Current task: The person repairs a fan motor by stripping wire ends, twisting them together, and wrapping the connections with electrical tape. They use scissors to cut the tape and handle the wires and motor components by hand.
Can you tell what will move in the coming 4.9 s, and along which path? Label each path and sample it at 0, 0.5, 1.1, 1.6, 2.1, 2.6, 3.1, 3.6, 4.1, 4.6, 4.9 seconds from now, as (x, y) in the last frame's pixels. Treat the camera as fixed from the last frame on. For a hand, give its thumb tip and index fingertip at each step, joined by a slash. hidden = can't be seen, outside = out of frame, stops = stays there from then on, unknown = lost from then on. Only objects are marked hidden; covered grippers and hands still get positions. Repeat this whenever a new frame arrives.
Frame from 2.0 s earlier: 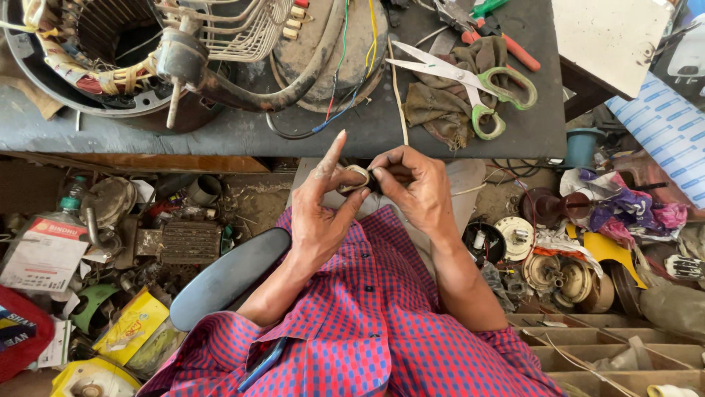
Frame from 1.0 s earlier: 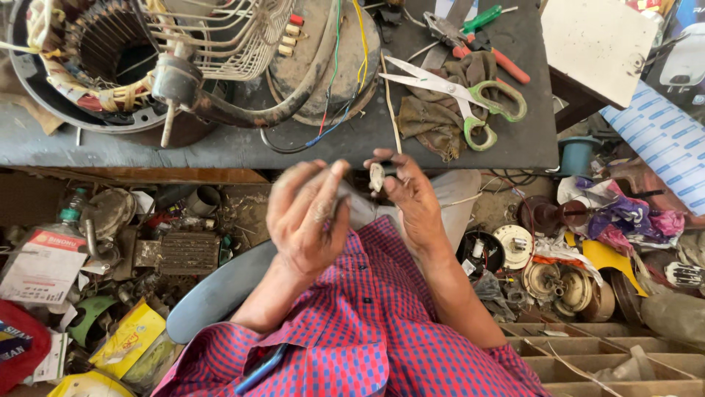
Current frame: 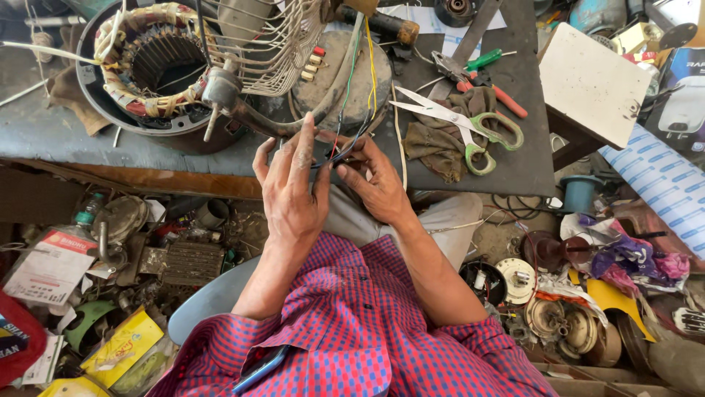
black electrical tape roll: (344, 159) (339, 164) (349, 170) (330, 147) (344, 146) (351, 162) (347, 134) (349, 143) (361, 156) (377, 159) (365, 135)
bundle of colored fan wires: (339, 152) (337, 152) (341, 149) (351, 119) (366, 105) (349, 144) (358, 120) (340, 145) (357, 138) (356, 139) (356, 129)
left hand: (327, 163)/(304, 116) (323, 160)/(303, 117) (325, 166)/(303, 134) (333, 163)/(312, 129) (329, 154)/(322, 124) (328, 156)/(320, 127) (333, 158)/(309, 122) (331, 149)/(316, 118) (333, 151)/(326, 113) stops
right hand: (338, 169)/(338, 148) (347, 172)/(347, 165) (358, 190)/(357, 158) (344, 152)/(325, 130) (362, 148)/(340, 122) (359, 182)/(370, 168) (356, 174)/(364, 126) (360, 139)/(355, 126) (380, 152)/(387, 143) (388, 174)/(404, 164) (375, 165)/(386, 127)

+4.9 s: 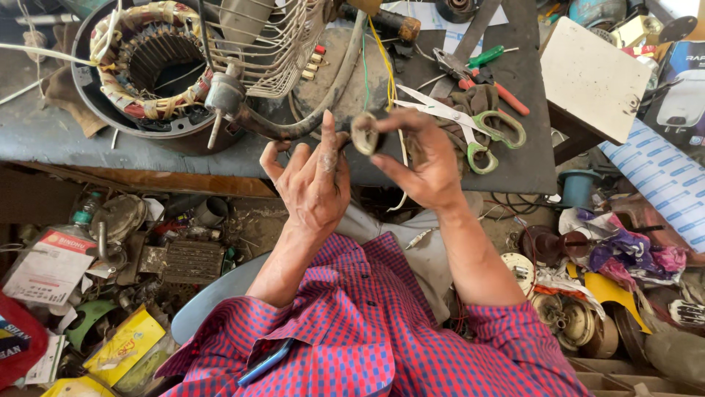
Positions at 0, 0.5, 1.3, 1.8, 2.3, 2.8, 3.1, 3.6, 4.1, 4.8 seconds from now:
black electrical tape roll: (367, 133) (347, 141) (366, 147) (383, 144) (331, 112) (349, 127) (353, 130) (360, 135) (369, 137) (349, 114)
bundle of colored fan wires: (358, 128) (365, 94) (355, 135) (360, 134) (351, 131) (353, 128) (354, 125) (355, 119) (358, 124) (356, 114)
left hand: (338, 152)/(323, 113) (337, 150)/(328, 112) (342, 150)/(328, 101) (343, 148)/(323, 102) (348, 142)/(332, 101) (342, 142)/(328, 94) (343, 139)/(342, 92) (337, 139)/(336, 94) (339, 140)/(327, 89) (345, 134)/(326, 88)
right hand: (377, 163)/(388, 126) (348, 132)/(346, 117) (366, 158)/(384, 140) (397, 156)/(405, 142) (350, 120)/(340, 101) (364, 122)/(349, 114) (361, 130)/(352, 121) (381, 118)/(383, 109) (377, 153)/(391, 135) (363, 120)/(348, 88)

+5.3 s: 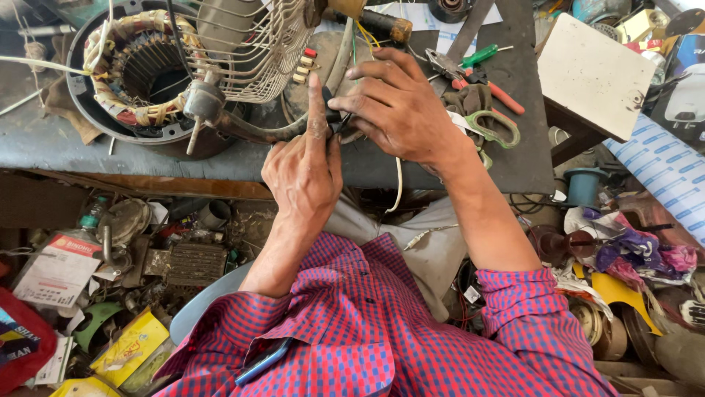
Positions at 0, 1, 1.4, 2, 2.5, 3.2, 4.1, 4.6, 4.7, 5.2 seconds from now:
black electrical tape roll: (329, 106) (368, 141) (359, 128) (315, 105) (320, 109) (357, 133) (337, 100) (327, 104) (329, 100) (361, 118)
bundle of colored fan wires: (345, 119) (351, 123) (354, 108) (357, 79) (361, 74) (354, 119) (356, 81) (365, 66) (367, 64) (361, 105)
left hand: (333, 138)/(304, 83) (330, 138)/(325, 87) (331, 139)/(323, 91) (328, 137)/(320, 87) (332, 129)/(337, 80) (340, 131)/(323, 83) (333, 132)/(322, 89) (334, 127)/(337, 63) (336, 125)/(343, 59) (347, 122)/(342, 54)
right hand: (354, 123)/(334, 104) (387, 147)/(394, 143) (377, 154)/(375, 121) (356, 118)/(340, 108) (359, 117)/(351, 108) (372, 152)/(376, 145) (357, 130)/(335, 110) (358, 115)/(338, 97) (359, 111)/(348, 96) (349, 127)/(353, 114)

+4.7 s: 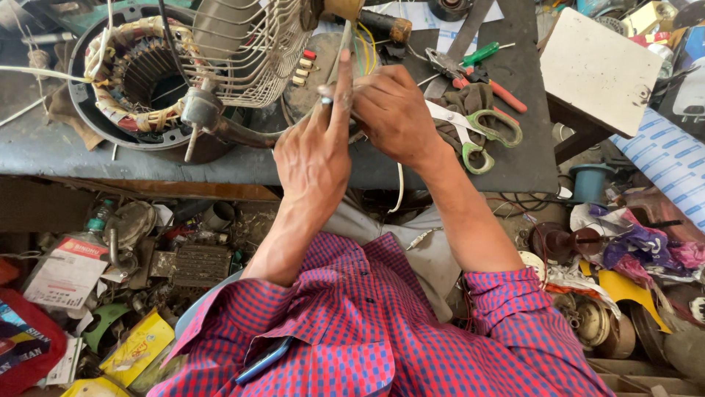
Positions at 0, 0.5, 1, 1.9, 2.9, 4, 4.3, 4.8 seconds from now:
black electrical tape roll: (326, 100) (360, 117) (358, 119) (358, 125) (357, 114) (390, 104) (398, 101) hidden
bundle of colored fan wires: (362, 63) (358, 104) (358, 106) (355, 106) (351, 84) (333, 115) (334, 121) (329, 121)
left hand: (334, 125)/(338, 59) (345, 122)/(337, 53) (345, 122)/(344, 46) (339, 117)/(350, 45) (341, 102)/(346, 34) (326, 123)/(301, 46) (329, 130)/(309, 58) (318, 137)/(303, 62)
right hand: (357, 111)/(346, 96) (348, 127)/(351, 113) (352, 135)/(363, 124) (350, 133)/(365, 133) (356, 120)/(352, 114) (404, 116)/(410, 115) (387, 100)/(406, 92) (377, 108)/(368, 88)

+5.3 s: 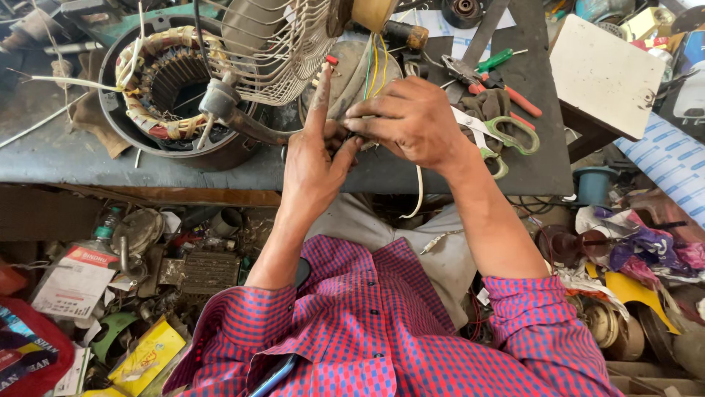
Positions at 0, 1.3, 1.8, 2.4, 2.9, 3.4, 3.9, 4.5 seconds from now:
bundle of colored fan wires: (350, 128) (352, 102) (352, 99) (352, 95) (353, 90) (354, 88) (351, 96) (355, 91)
left hand: (354, 144)/(319, 69) (340, 123)/(338, 94) (340, 123)/(337, 100) (350, 101)/(341, 108) (354, 103)/(343, 100) (350, 98)/(331, 55) (350, 103)/(323, 48) (355, 100)/(353, 89)
right hand: (369, 136)/(353, 125) (381, 83)/(389, 57) (372, 54)/(357, 54) (354, 58)/(345, 68) (361, 65)/(353, 60) (365, 63)/(357, 51) (352, 74)/(351, 56) (437, 57)/(438, 40)

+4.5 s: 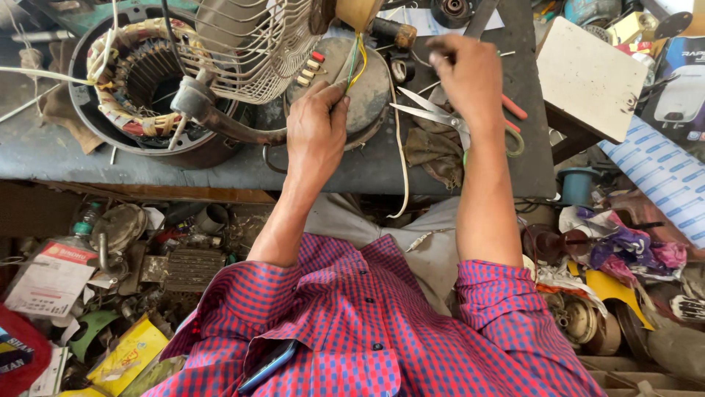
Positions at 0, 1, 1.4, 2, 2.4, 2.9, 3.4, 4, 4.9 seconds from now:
black electrical tape roll: (402, 71) (389, 177) (383, 195) (367, 215) (365, 227) (353, 236) (349, 247) (356, 266) (374, 212)
bundle of colored fan wires: (346, 88) (334, 135) stops
left hand: (346, 98)/(344, 86) (403, 190)/(372, 119) (397, 214)/(385, 144) (392, 219)/(380, 162) (376, 241)/(387, 173) (359, 254)/(367, 172) (359, 262)/(367, 181) (366, 285)/(372, 203) (386, 238)/(365, 151)
right hand: (430, 55)/(431, 38) (399, 200)/(412, 173) (396, 197)/(401, 187) (385, 215)/(385, 200) (395, 226)/(407, 223) (396, 239)/(372, 219) (371, 261)/(364, 243) (368, 269)/(366, 260) (465, 265)/(455, 235)

